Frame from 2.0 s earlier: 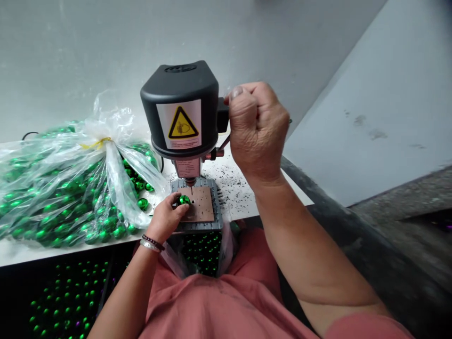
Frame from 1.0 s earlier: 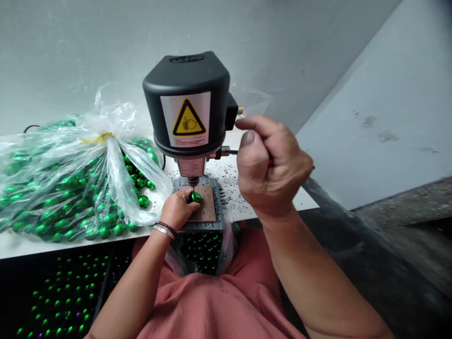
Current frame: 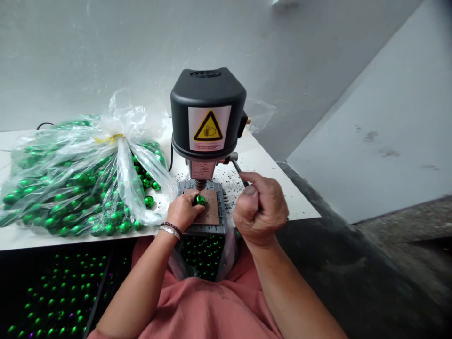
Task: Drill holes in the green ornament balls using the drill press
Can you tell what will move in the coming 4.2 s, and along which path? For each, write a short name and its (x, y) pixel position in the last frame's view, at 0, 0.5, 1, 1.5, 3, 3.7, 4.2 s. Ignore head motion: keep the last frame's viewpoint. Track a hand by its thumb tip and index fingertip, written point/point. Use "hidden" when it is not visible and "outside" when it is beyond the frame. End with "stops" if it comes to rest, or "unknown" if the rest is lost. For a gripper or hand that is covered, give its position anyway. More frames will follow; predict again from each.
drill press feed lever with red knob: (245, 181) (255, 150) (256, 151) (258, 155) (261, 173) (248, 184) (253, 142)
shiny green ornament ball: (201, 201) (197, 209) hidden hidden hidden hidden hidden
shiny green ornament ball: hidden hidden (186, 221) (189, 205) (200, 200) stops
left hand: (202, 207)/(200, 195) (201, 216)/(199, 205) (175, 190)/(189, 208) (194, 208)/(191, 198) (203, 205)/(203, 195) (203, 205)/(202, 195) (201, 207)/(200, 199)
right hand: (244, 195)/(238, 179) (270, 121)/(249, 118) (270, 127)/(250, 125) (268, 135)/(250, 128) (257, 167)/(246, 153) (246, 191)/(239, 176) (262, 111)/(245, 114)

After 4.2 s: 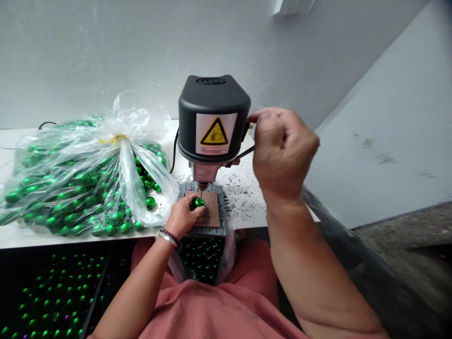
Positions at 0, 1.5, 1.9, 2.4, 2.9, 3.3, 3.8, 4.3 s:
drill press feed lever with red knob: (256, 146) (253, 140) (255, 140) (258, 139) (262, 141) (265, 141) (265, 142) (260, 180)
shiny green ornament ball: hidden hidden (166, 194) (188, 205) (189, 202) (195, 200) (201, 201) (201, 201)
shiny green ornament ball: (150, 203) hidden (156, 208) (174, 218) (182, 221) hidden hidden hidden
left hand: (203, 208)/(201, 200) (156, 189)/(153, 184) (161, 190)/(166, 184) (184, 200)/(189, 203) (193, 202)/(189, 195) (199, 204)/(195, 196) (205, 207)/(201, 196) (205, 207)/(203, 196)
right hand: (266, 117)/(249, 119) (265, 106)/(248, 111) (265, 107)/(249, 112) (271, 105)/(251, 114) (269, 109)/(252, 117) (268, 107)/(251, 118) (270, 111)/(254, 119) (254, 178)/(247, 162)

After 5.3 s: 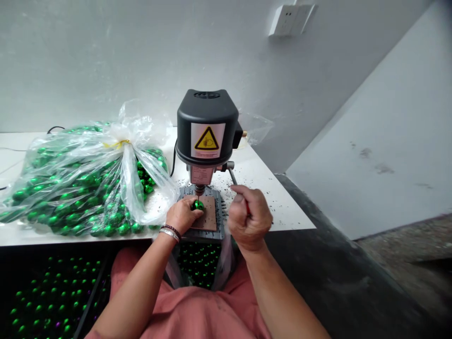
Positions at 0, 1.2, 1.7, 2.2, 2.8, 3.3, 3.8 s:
drill press feed lever with red knob: (239, 190) (248, 166) (249, 166) (251, 170) (254, 172) (245, 186) (238, 193)
shiny green ornament ball: hidden (192, 245) (188, 213) (195, 208) (198, 206) stops
left hand: (201, 211)/(199, 202) (195, 246)/(193, 235) (197, 217)/(192, 210) (201, 212)/(197, 201) stops
right hand: (237, 200)/(230, 188) (247, 153)/(236, 148) (249, 155)/(238, 149) (251, 157)/(240, 150) (250, 163)/(239, 156) (240, 191)/(236, 180) (235, 202)/(229, 192)

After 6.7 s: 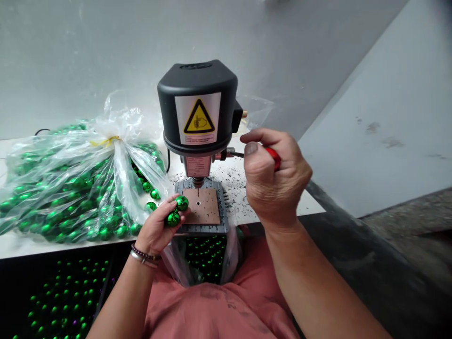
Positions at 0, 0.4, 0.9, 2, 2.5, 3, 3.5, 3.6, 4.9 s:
drill press feed lever with red knob: (258, 156) (260, 153) (261, 147) (248, 178) (251, 172) (258, 147) (260, 148) stops
shiny green ornament ball: (182, 203) (191, 200) (198, 200) (199, 200) (199, 201) hidden hidden hidden hidden
shiny green ornament ball: (173, 218) hidden hidden hidden hidden hidden (186, 208) (188, 203) (200, 196)
left hand: (177, 203)/(179, 195) (194, 203)/(190, 193) (200, 205)/(199, 192) (202, 206)/(201, 195) (202, 206)/(201, 197) (202, 222)/(200, 219) (192, 210)/(189, 201) (193, 206)/(189, 198) (198, 202)/(195, 193)
right hand: (251, 146)/(241, 140) (253, 140)/(240, 138) (254, 132)/(240, 133) (243, 182)/(235, 172) (248, 169)/(237, 160) (253, 128)/(238, 128) (253, 134)/(240, 130) (252, 134)/(240, 131) (252, 135)/(240, 136)

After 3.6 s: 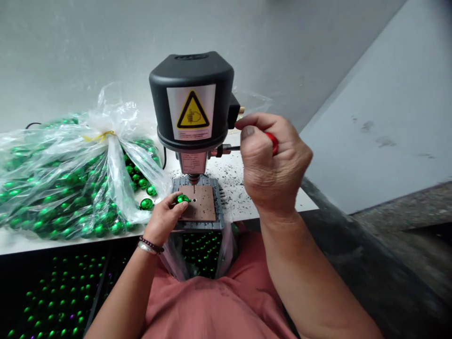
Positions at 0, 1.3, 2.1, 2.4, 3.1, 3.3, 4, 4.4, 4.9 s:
drill press feed lever with red knob: (256, 145) (257, 145) (257, 145) (250, 167) (238, 181) (251, 153) (254, 133) (254, 135) (254, 138)
shiny green ornament ball: (182, 200) (195, 192) (199, 196) (197, 196) (194, 197) (193, 198) (189, 287) hidden hidden
shiny green ornament ball: (146, 204) (146, 204) (146, 204) (146, 204) (146, 204) (146, 204) (150, 207) (153, 209) (157, 213)
left hand: (189, 203)/(185, 194) (194, 199)/(191, 189) (199, 202)/(198, 189) (199, 203)/(197, 189) (198, 203)/(197, 191) (199, 203)/(197, 190) (152, 191)/(152, 185) (156, 191)/(153, 184) (163, 188)/(168, 182)
right hand: (249, 130)/(236, 126) (248, 131)/(236, 132) (249, 131)/(236, 130) (241, 164)/(234, 153) (233, 188)/(226, 180) (246, 147)/(235, 142) (246, 108)/(233, 113) (246, 114)/(233, 116) (247, 118)/(235, 122)

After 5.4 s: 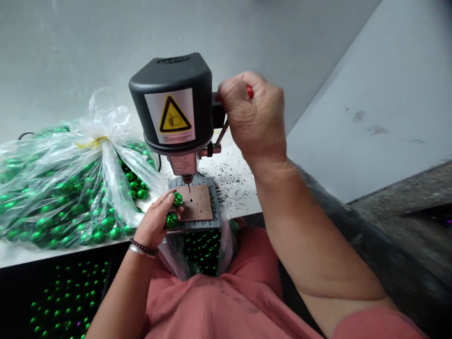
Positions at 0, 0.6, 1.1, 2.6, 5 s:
drill press feed lever with red knob: (233, 113) (230, 104) (230, 104) (230, 104) hidden
shiny green ornament ball: (177, 200) (234, 211) (245, 225) hidden hidden
shiny green ornament ball: (171, 220) (179, 225) (183, 256) (185, 195) (192, 198)
left hand: (176, 195)/(177, 190) (186, 203)/(185, 202) (191, 225)/(199, 229) (189, 200)/(185, 188) (194, 203)/(193, 189)
right hand: (222, 83)/(223, 107) (234, 134)/(234, 122) (237, 247)/(233, 237) (238, 263)/(235, 271) unknown

